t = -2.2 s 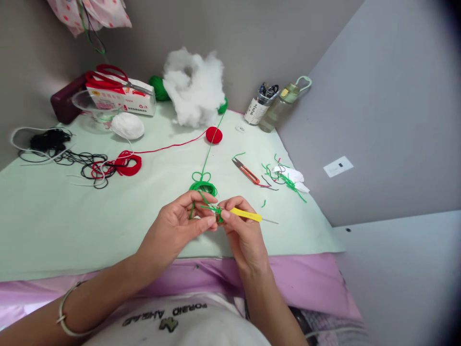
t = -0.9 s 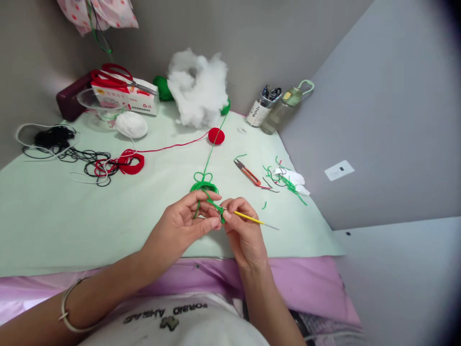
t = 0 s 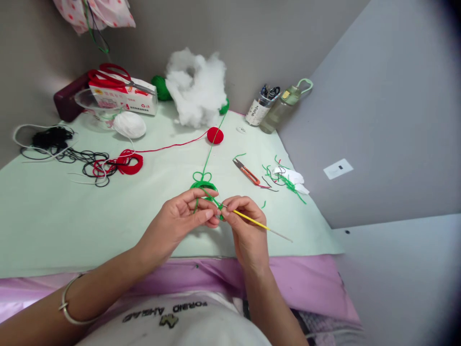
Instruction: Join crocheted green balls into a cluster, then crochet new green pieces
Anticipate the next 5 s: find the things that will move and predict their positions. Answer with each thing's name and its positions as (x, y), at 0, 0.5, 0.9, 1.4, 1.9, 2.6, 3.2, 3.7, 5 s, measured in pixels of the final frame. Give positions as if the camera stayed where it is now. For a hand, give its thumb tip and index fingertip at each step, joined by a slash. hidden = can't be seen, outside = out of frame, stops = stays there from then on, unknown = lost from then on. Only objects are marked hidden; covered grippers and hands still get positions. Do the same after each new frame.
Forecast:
yellow-handled crochet hook: (250, 219) (249, 223) (250, 217) (251, 221) (250, 217) (248, 220) (248, 214) (251, 215) (235, 185)
left hand: (217, 208)/(219, 195) (219, 209)/(220, 198) (217, 210)/(218, 196) (216, 211)/(213, 198) (218, 210)/(219, 201) (219, 209)/(217, 201) (216, 210)/(218, 200) (215, 212)/(216, 203) (216, 210)/(214, 209)
right hand: (221, 210)/(229, 213) (220, 213)/(227, 214) (220, 212)/(227, 212) (221, 211)/(228, 213) (220, 213)/(225, 211) (219, 216)/(223, 212) (219, 214)/(224, 212) (217, 219)/(223, 216) (217, 207)/(219, 210)

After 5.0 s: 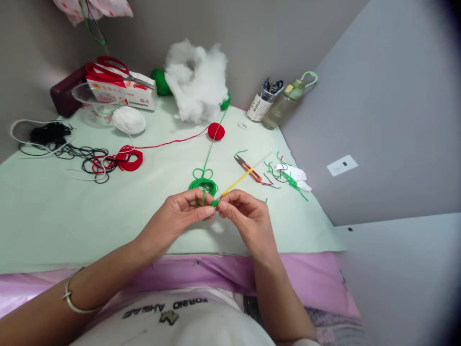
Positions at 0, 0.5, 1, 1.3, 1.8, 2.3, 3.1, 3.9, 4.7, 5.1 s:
yellow-handled crochet hook: (236, 182) (215, 169) (182, 185) (180, 182) (179, 183) (179, 182) (180, 177) (172, 180) (207, 200) (260, 193)
small green crochet piece: (215, 204) (213, 201) (211, 210) (210, 205) (211, 206) (213, 206) (214, 205) (214, 201) (215, 236) (215, 213)
left hand: (217, 207)/(215, 206) (214, 204)/(212, 207) (214, 208)/(211, 206) (211, 201)/(208, 206) (211, 203)/(209, 205) (214, 204)/(212, 204) (216, 200)/(213, 201) (215, 195)/(210, 197) (215, 234)/(215, 242) (215, 214)/(215, 209)
right hand: (218, 204)/(219, 207) (218, 203)/(219, 205) (215, 212)/(214, 214) (218, 208)/(216, 208) (218, 209)/(216, 207) (218, 208)/(217, 206) (219, 205)/(224, 201) (219, 204)/(225, 198) (208, 207)/(212, 203) (254, 191)/(247, 193)

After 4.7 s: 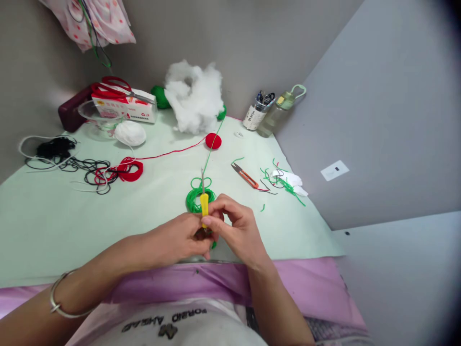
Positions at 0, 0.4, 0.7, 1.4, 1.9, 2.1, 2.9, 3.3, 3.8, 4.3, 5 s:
yellow-handled crochet hook: (205, 208) (255, 200) (262, 203) (257, 221) (252, 234) (248, 230) (255, 222) (258, 222) (247, 219) stops
small green crochet piece: (213, 243) (212, 221) (211, 217) (210, 212) (210, 211) (213, 211) (229, 208) (230, 207) (218, 210) stops
coil of green yarn: (199, 200) (199, 200) (199, 200) (199, 200) (199, 200) (199, 200) (200, 201) (171, 203) (174, 197) stops
left hand: (213, 241)/(214, 249) (212, 222)/(213, 216) (212, 214)/(209, 213) (210, 209)/(207, 208) (212, 210)/(208, 210) (215, 210)/(212, 207) (181, 172)/(184, 165) (156, 157)/(160, 158) (215, 217)/(214, 220) (216, 209)/(214, 217) (213, 209)/(211, 212)
right hand: (206, 215)/(209, 210) (249, 198)/(242, 200) (254, 201)/(248, 199) (243, 212)/(233, 212) (235, 222)/(224, 221) (230, 223)/(220, 217) (230, 211)/(233, 212) (231, 212)/(235, 210) (221, 213)/(225, 211) stops

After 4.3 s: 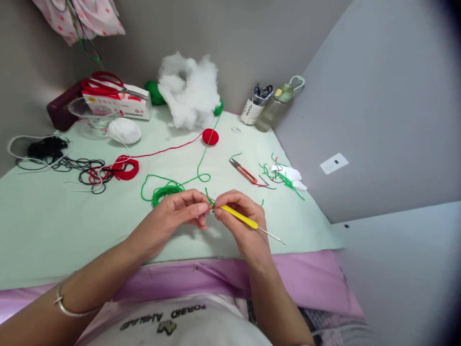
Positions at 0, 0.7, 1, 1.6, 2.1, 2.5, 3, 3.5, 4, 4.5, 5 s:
yellow-handled crochet hook: (240, 216) (242, 215) (242, 217) (240, 217) (242, 220) (236, 222) (241, 218) (244, 217) (242, 217) (246, 212) (252, 214)
left hand: (212, 206)/(211, 214) (209, 206)/(208, 208) (211, 210)/(210, 215) (211, 210)/(208, 216) (212, 208)/(210, 211) (214, 216)/(210, 217) (209, 209)/(205, 214) (212, 209)/(209, 214) (211, 204)/(210, 207) (212, 205)/(211, 212) (201, 194)/(191, 211)
right hand: (215, 209)/(217, 207) (215, 210)/(219, 209) (215, 213)/(216, 214) (214, 211)/(213, 213) (216, 212)/(217, 213) (213, 213)/(212, 215) (214, 212)/(220, 210) (218, 212)/(220, 210) (215, 210)/(221, 208) (216, 207)/(222, 205) (223, 207)/(230, 206)

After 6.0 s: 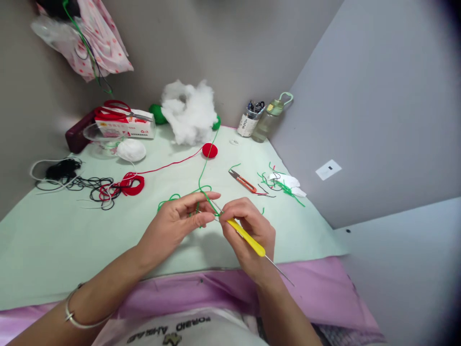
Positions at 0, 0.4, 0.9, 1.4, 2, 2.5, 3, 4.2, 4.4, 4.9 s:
yellow-handled crochet hook: (246, 236) (255, 223) (255, 223) (261, 214) (257, 230) (262, 214) (231, 257) (230, 259) (259, 234) (238, 255)
left hand: (216, 212)/(220, 200) (219, 213)/(219, 192) (221, 217)/(216, 190) (216, 211)/(214, 191) (218, 214)/(215, 194) (219, 214)/(218, 198) (219, 218)/(218, 197) (219, 212)/(220, 200) (219, 213)/(220, 200) (222, 220)/(223, 200)
right hand: (224, 222)/(221, 225) (225, 217)/(226, 215) (229, 218)/(223, 217) (237, 214)/(227, 216) (234, 220)/(226, 221) (241, 217)/(232, 218) (225, 231)/(210, 225) (224, 232)/(209, 228) (234, 227)/(226, 221) (228, 227)/(219, 219)

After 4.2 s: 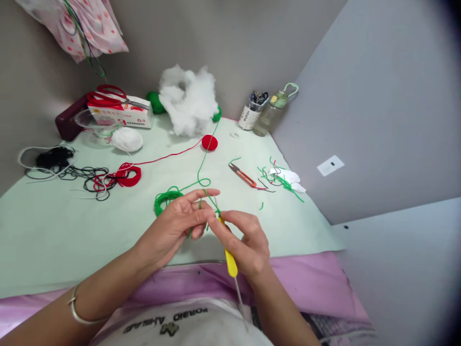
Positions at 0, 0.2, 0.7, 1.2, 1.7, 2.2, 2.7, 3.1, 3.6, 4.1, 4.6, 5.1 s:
yellow-handled crochet hook: (228, 254) (260, 229) (238, 250) (260, 208) (259, 234) (269, 218) (266, 211) (269, 221) (269, 206) (261, 233) (259, 217) (260, 213)
right hand: (223, 226)/(208, 221) (234, 221)/(226, 215) (227, 221)/(218, 213) (240, 207)/(230, 207) (233, 221)/(222, 214) (240, 212)/(231, 207) (243, 212)/(230, 210) (240, 214)/(231, 210) (247, 206)/(237, 205) (233, 219)/(221, 216) (236, 213)/(225, 211) (241, 207)/(231, 207)

